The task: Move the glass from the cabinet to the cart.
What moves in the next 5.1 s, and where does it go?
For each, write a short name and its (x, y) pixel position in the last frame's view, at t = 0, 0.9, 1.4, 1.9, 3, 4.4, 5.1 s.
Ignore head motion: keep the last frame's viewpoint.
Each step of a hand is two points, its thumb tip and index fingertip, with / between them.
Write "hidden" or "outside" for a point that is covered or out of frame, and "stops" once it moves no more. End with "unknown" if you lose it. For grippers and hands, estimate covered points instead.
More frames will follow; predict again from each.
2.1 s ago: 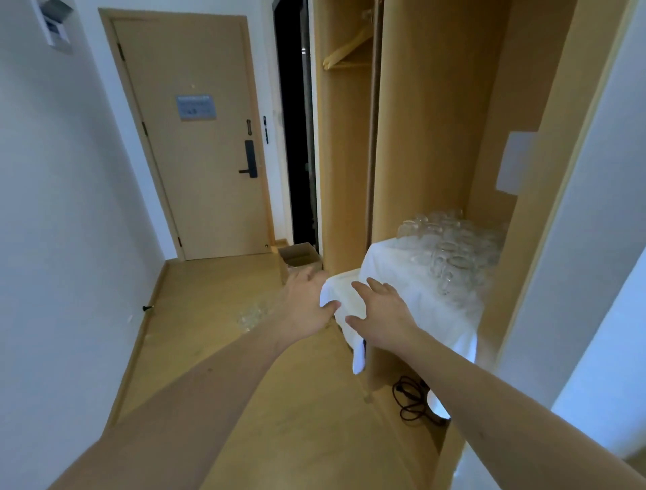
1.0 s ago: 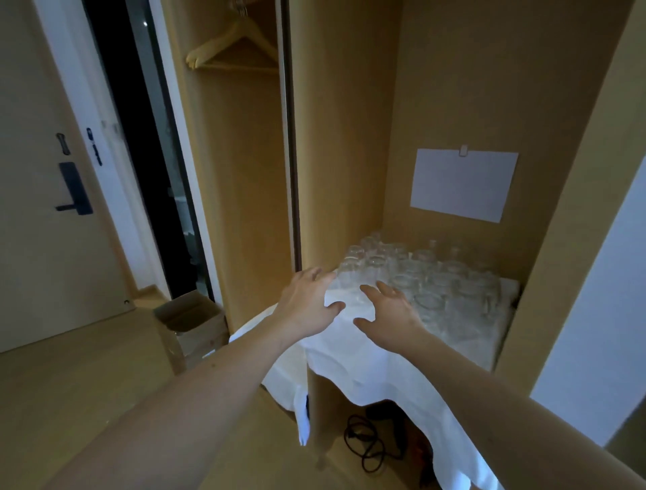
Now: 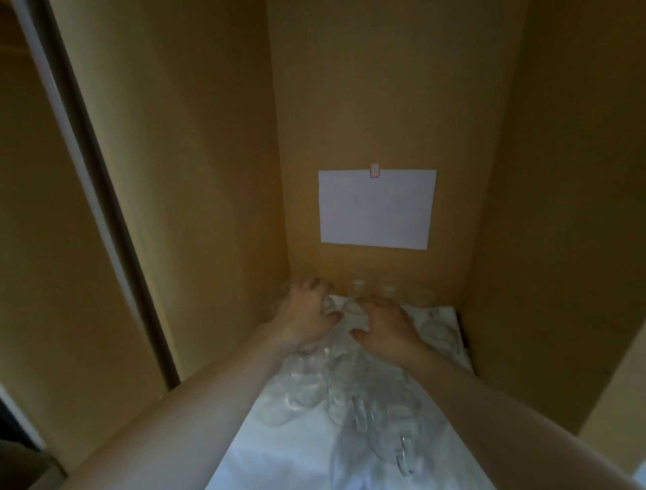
tall clear glass: (358, 290) (358, 290) (362, 282) (357, 261) (330, 193) outside hidden
tall clear glass: (389, 290) (389, 290) (389, 288) (393, 268) (422, 216) hidden hidden
left hand: (344, 313)/(331, 288) (370, 289)/(366, 272) (366, 300)/(371, 278) (361, 277)/(370, 254) (348, 232)/(314, 182) unknown
right hand: (348, 329)/(355, 298) (369, 300)/(381, 275) (381, 303)/(383, 281) (379, 284)/(389, 256) (401, 245)/(468, 199) unknown

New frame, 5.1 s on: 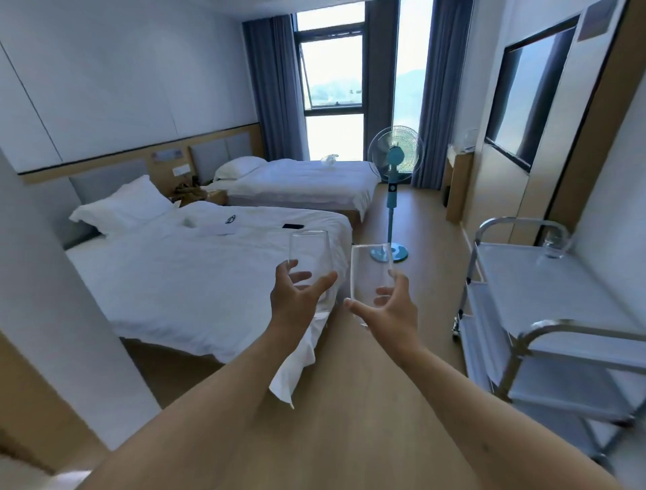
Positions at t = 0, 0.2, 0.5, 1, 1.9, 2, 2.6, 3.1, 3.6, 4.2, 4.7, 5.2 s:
tall clear glass: (311, 271) (335, 264) (361, 249) (371, 229) (397, 225) (402, 224) (411, 217) (413, 209) (432, 219) (448, 250) (451, 272) (472, 277)
tall clear glass: (370, 284) (392, 277) (408, 263) (411, 241) (432, 234) (435, 231) (438, 223) (428, 211) (444, 221) (455, 252) (457, 272) (471, 278)
left hand: (334, 271)/(300, 257) (355, 260)/(325, 250) (379, 241)/(354, 239) (383, 224)/(369, 221) (408, 221)/(394, 223) (413, 220)/(399, 221) (419, 214)/(410, 214) (418, 207)/(415, 209) (437, 218)/(435, 221) (452, 250)/(450, 252) (452, 274)/(453, 273) (472, 279)/(477, 278)
right hand: (345, 300)/(387, 269) (365, 289)/(406, 266) (384, 270)/(423, 253) (393, 245)/(428, 237) (418, 238)/(444, 238) (421, 235)/(446, 235) (425, 227)/(447, 228) (418, 219)/(439, 222) (433, 228)/(455, 236) (443, 257)/(462, 265) (451, 278)/(469, 287) (470, 284)/(491, 292)

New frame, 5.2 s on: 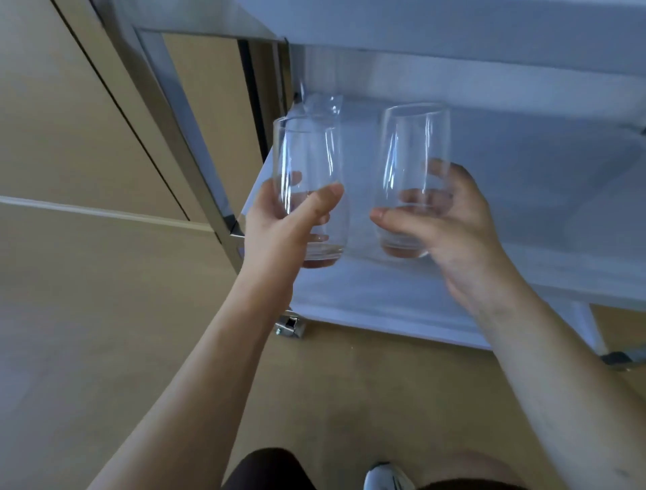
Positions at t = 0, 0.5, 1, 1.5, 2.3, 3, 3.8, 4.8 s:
tall clear glass: (309, 190) (332, 150) (331, 138) (331, 135) (336, 135) (393, 121) (412, 86) (410, 86)
tall clear glass: (413, 180) (419, 156) (383, 110) (370, 78) (362, 81) stops
left hand: (340, 191)/(308, 176) (367, 152)/(322, 125) (366, 164)/(320, 116) (358, 179)/(320, 115) (361, 179)/(322, 117) (366, 189)/(344, 134) (379, 196)/(371, 176) (379, 194)/(369, 173)
right hand: (374, 213)/(420, 162) (376, 182)/(428, 135) (353, 143)/(392, 105) (345, 117)/(383, 85) (360, 113)/(400, 73) (369, 131)/(408, 87) (391, 87)/(434, 53) (403, 135)/(445, 104)

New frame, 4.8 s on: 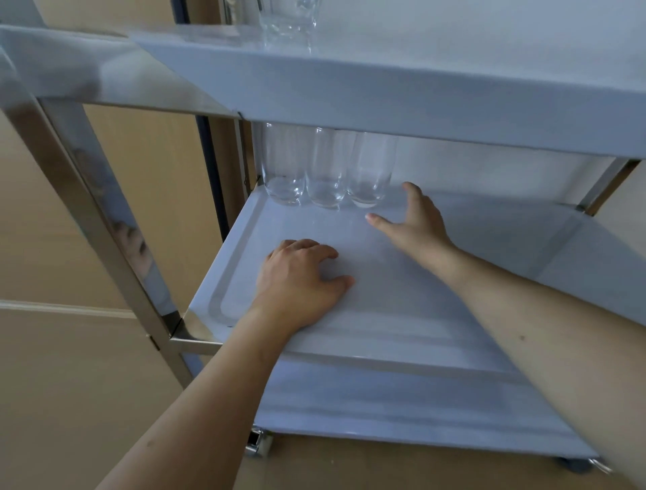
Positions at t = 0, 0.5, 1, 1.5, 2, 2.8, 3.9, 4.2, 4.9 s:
left hand: (351, 276)/(337, 254) (347, 292)/(326, 281) (483, 337)/(345, 220) unknown
right hand: (368, 214)/(405, 186) (367, 296)/(392, 262) (558, 325)/(516, 230) unknown

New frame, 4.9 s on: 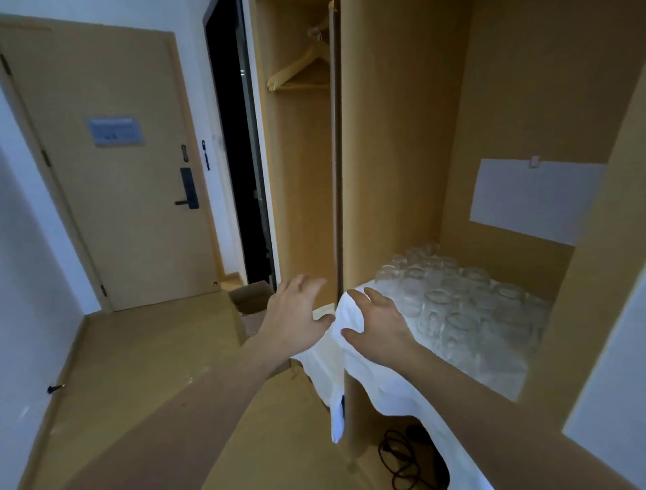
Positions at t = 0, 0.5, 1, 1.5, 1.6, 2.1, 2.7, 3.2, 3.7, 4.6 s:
patterned glass mug with handle: hidden (552, 293) (552, 293) (552, 293) (552, 293) (552, 293) (542, 295) (526, 265) (498, 229) (474, 223)
left hand: (333, 313)/(323, 277) (369, 266)/(370, 241) (397, 260)/(405, 238) (450, 264)/(460, 245) (462, 262)/(471, 242) (498, 264)/(507, 246) (500, 268)/(509, 254) (484, 245)/(491, 230) (458, 234)/(465, 219) (429, 262)/(438, 248)
right hand: (343, 326)/(351, 288) (375, 281)/(388, 253) (399, 273)/(418, 252) (458, 272)/(484, 257) (471, 271)/(496, 256) (518, 281)/(541, 273) (529, 298)/(549, 284) (511, 272)/(534, 252) (493, 223)/(519, 211) (482, 219)/(480, 225)

